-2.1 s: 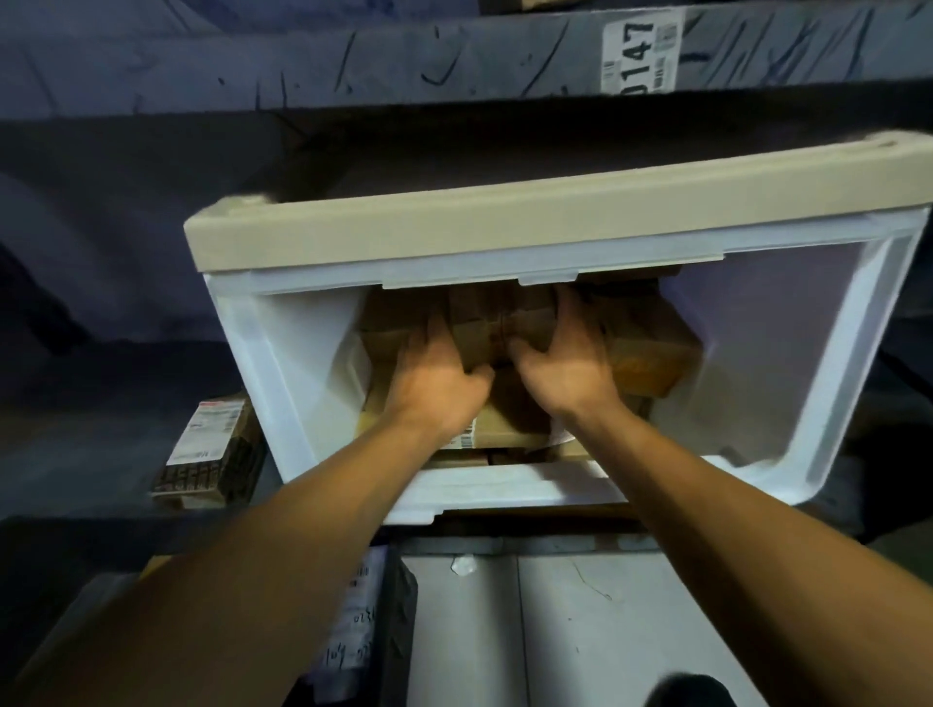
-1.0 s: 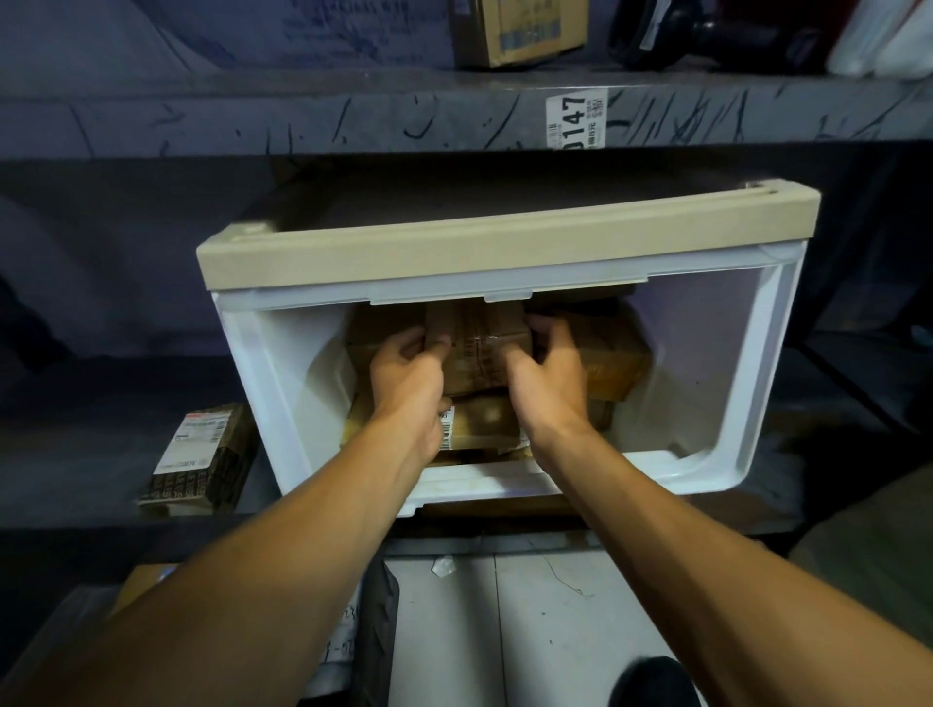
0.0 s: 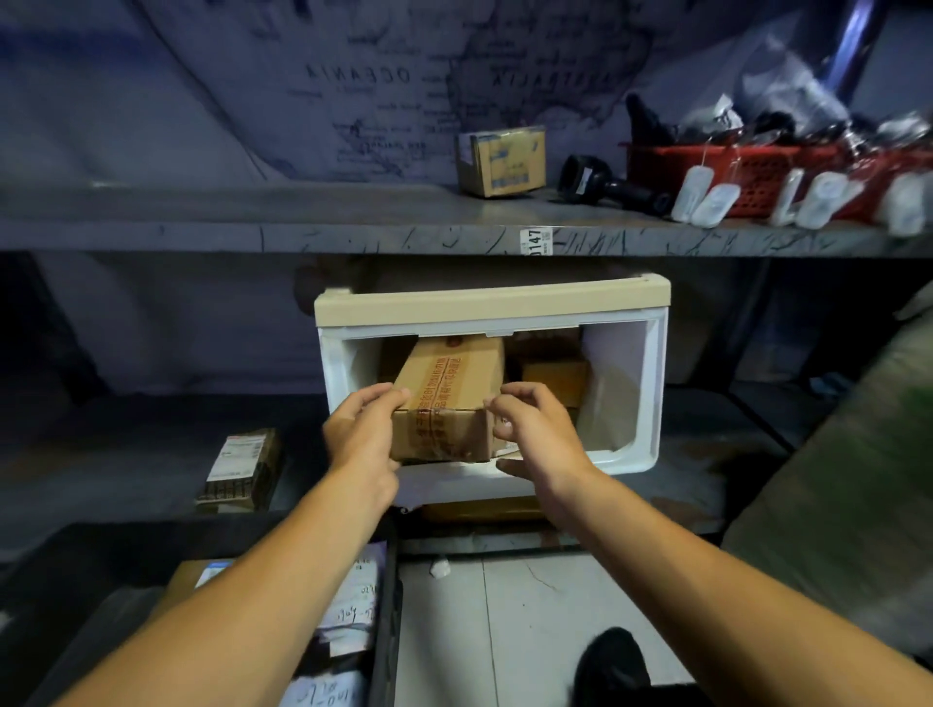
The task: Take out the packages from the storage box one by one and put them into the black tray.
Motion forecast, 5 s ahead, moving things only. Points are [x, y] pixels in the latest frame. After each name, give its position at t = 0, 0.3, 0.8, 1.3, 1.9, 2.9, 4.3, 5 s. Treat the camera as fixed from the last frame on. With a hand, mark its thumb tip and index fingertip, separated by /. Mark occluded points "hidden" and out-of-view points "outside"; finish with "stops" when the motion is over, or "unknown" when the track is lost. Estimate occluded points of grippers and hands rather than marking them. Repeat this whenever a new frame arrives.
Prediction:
long cardboard box with red printing: [449, 396] [412, 425] [359, 440] [377, 442] [371, 494] [376, 433] [384, 496] [390, 460]
left hand: [409, 391]/[401, 383] [334, 384]/[334, 378] [263, 390]/[272, 389] [283, 393]/[306, 410] [278, 412]/[291, 413] [286, 410]/[309, 424] [320, 429]/[335, 453] [336, 434]/[352, 428]
right hand: [488, 396]/[495, 387] [498, 379]/[513, 385] [426, 388]/[418, 402] [444, 393]/[431, 411] [398, 444]/[388, 471] [468, 373]/[480, 382] [428, 418]/[429, 431] [414, 439]/[408, 452]

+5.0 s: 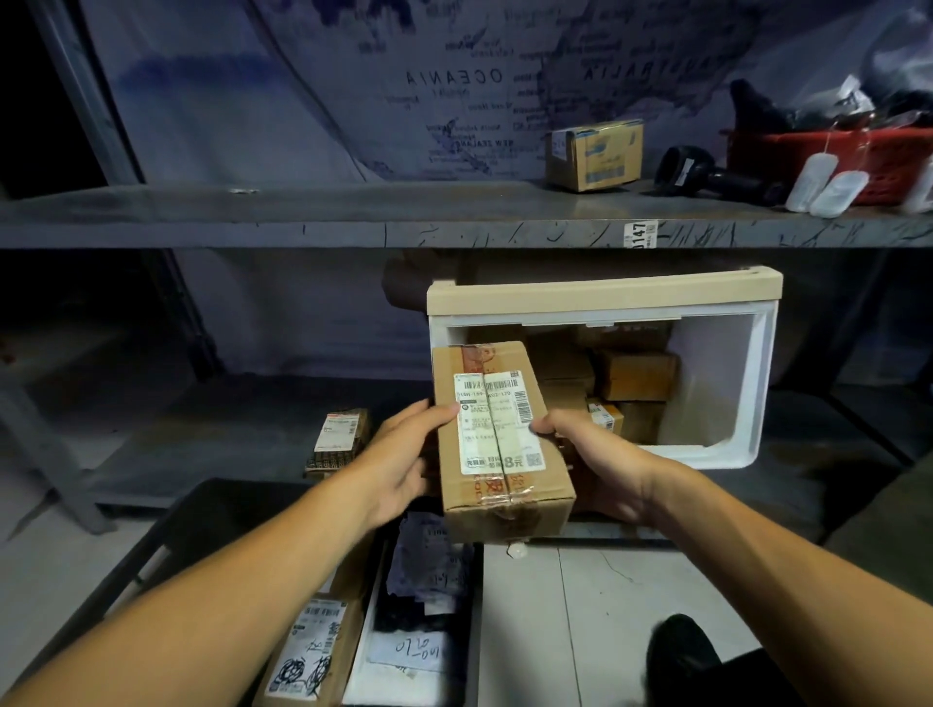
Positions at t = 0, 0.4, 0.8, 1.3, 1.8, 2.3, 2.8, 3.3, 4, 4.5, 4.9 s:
long cardboard box with red printing: [499, 437] [458, 438] [349, 471] [310, 539] [323, 572] [326, 567] [329, 577] stops
worn cardboard box with white lettering: [624, 338] [624, 338] [624, 338] [624, 338] [624, 338] [624, 338] [624, 338] [624, 338] [624, 338] [624, 338] [602, 324]
left hand: [457, 410]/[467, 406] [418, 414]/[431, 404] [313, 440]/[328, 434] [280, 508]/[295, 505] [299, 543]/[303, 543] [304, 536]/[318, 540] [322, 534]/[313, 480] [383, 505]/[369, 429] [534, 429]/[526, 367] [576, 382]/[562, 336] [607, 341]/[591, 321]
right hand: [528, 418]/[516, 431] [502, 417]/[491, 416] [396, 451]/[383, 455] [351, 529]/[337, 529] [349, 568]/[353, 564] [352, 566]/[357, 551] [352, 531]/[368, 488] [399, 495]/[410, 422] [571, 438]/[586, 384] [605, 375]/[621, 338] [619, 325]/[630, 313]

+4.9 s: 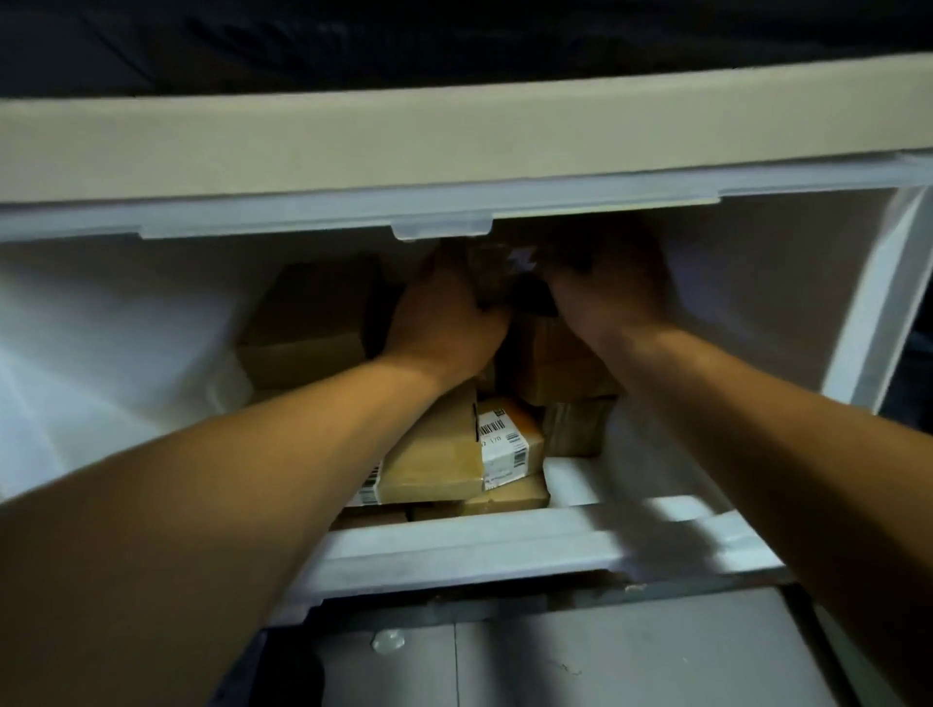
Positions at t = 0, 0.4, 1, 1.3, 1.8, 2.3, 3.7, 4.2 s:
worn cardboard box with white lettering: [518, 262] [514, 260] [498, 293] [461, 323] [388, 380] [230, 453] [339, 469] [318, 459]
left hand: [513, 290]/[486, 251] [514, 265]/[466, 238] [448, 262]/[396, 245] [322, 268]/[282, 295] outside unknown
right hand: [538, 255]/[558, 233] [553, 229]/[571, 219] [555, 220]/[578, 225] [553, 268]/[576, 246] [478, 499]/[473, 455] unknown

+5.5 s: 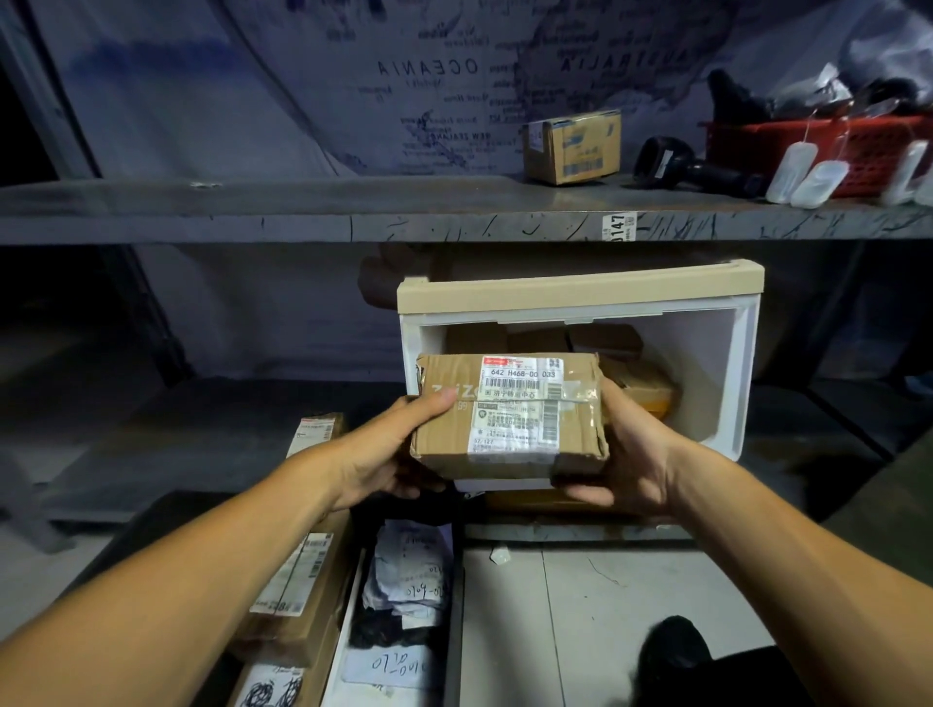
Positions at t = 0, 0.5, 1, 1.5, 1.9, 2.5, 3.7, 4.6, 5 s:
worn cardboard box with white lettering: [510, 414] [443, 467] [275, 559] [191, 649] [187, 686] [200, 690] outside stops
left hand: [459, 399]/[456, 416] [398, 409]/[410, 453] [266, 485]/[283, 514] [184, 590]/[199, 611] [195, 651]/[200, 671] [201, 674]/[209, 680] [412, 515]/[377, 441] [507, 435]/[487, 409] [502, 420]/[478, 409]
right hand: [580, 369]/[541, 424] [509, 399]/[493, 425] [376, 484]/[368, 510] [293, 586]/[294, 601] [270, 634]/[272, 649] [270, 649]/[283, 663] [428, 524]/[465, 454] [541, 439]/[563, 398] [532, 412]/[550, 398]

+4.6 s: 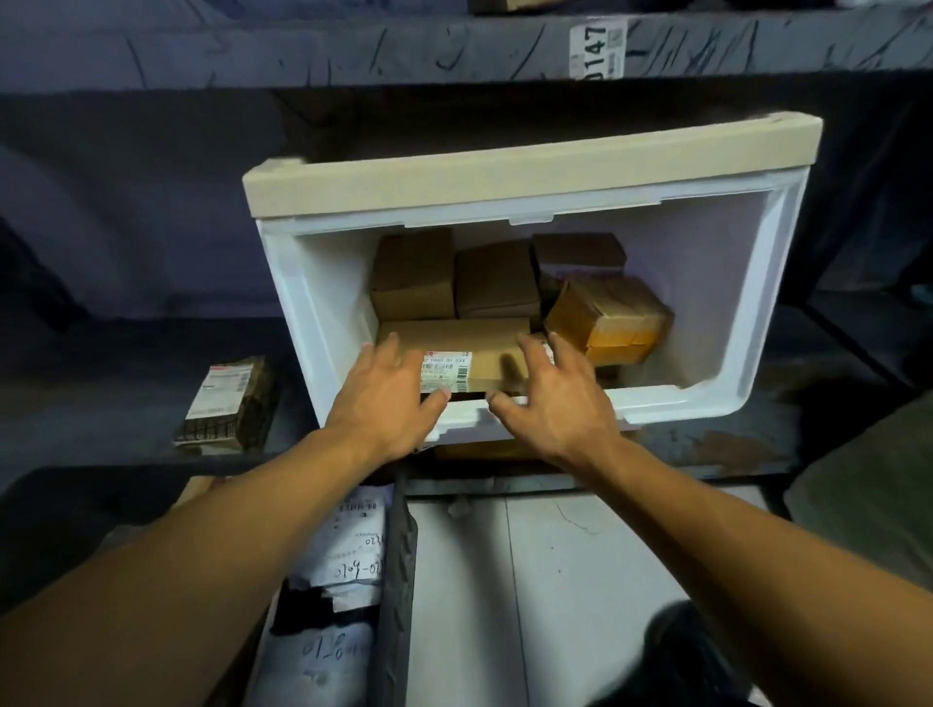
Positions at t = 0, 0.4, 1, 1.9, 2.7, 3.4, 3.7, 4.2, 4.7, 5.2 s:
flat cardboard box with small labels: [459, 354] [452, 352] [483, 350] [365, 497] [324, 538] [360, 490] [371, 530] [334, 457] [366, 484] [322, 467]
left hand: [444, 386]/[419, 352] [442, 364]/[413, 351] [429, 357]/[391, 325] [256, 560]/[201, 492] [136, 523]/[99, 460] [206, 572]/[214, 519] [210, 582]/[239, 525] [173, 557]/[180, 509] [222, 570]/[160, 521] [170, 514]/[178, 501]
right hand: [487, 391]/[519, 333] [480, 353]/[505, 332] [551, 361]/[566, 325] [448, 572]/[465, 513] [356, 587]/[357, 573] [396, 533]/[401, 496] [475, 488]/[480, 478] [406, 549]/[445, 513] [510, 463]/[467, 538] [440, 516]/[441, 514]

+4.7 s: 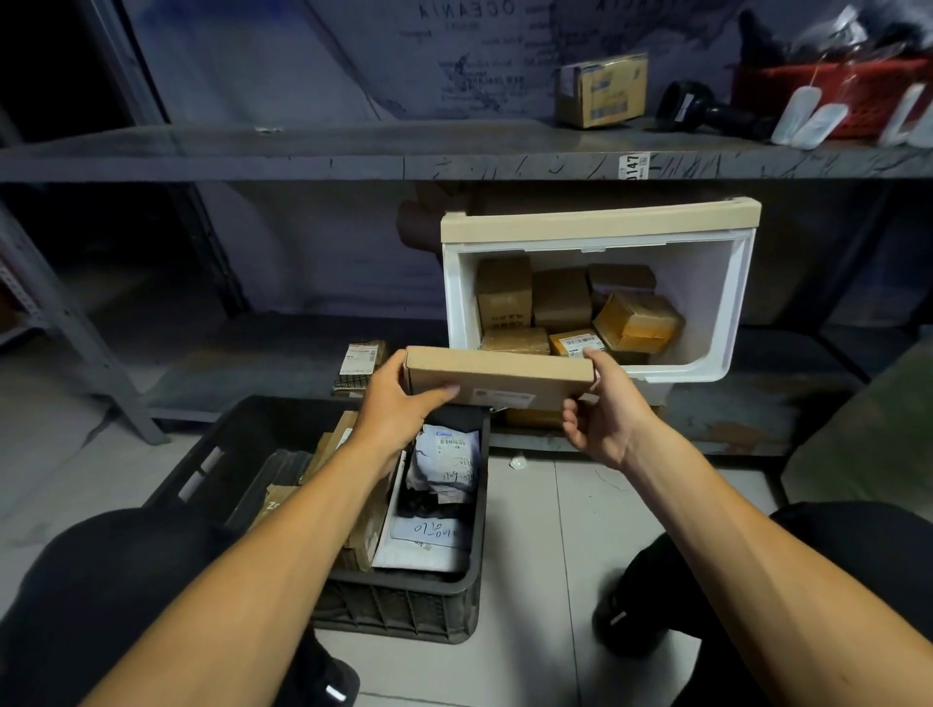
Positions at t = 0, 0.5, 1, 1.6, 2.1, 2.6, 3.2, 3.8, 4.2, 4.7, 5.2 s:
flat cardboard box with small labels: [499, 379] [472, 372] [477, 384] [490, 450] [466, 383] [478, 378] [460, 385] [373, 392] [340, 410] [332, 429] [342, 417]
left hand: [456, 385]/[438, 359] [428, 367]/[419, 369] [430, 373]/[414, 380] [473, 393]/[478, 394] [430, 379]/[426, 365] [387, 348]/[413, 374] [400, 405]/[399, 396] [316, 408]/[306, 385] [286, 418]/[279, 398] [292, 429]/[288, 426] [306, 418]/[307, 412]
right hand: [581, 349]/[559, 385] [550, 368]/[547, 375] [544, 378]/[554, 365] [544, 365]/[537, 374] [504, 381]/[503, 380] [533, 396]/[529, 375] [521, 408]/[514, 352] [461, 409]/[452, 405] [410, 422]/[397, 419] [378, 434]/[374, 434] [387, 428]/[379, 423]

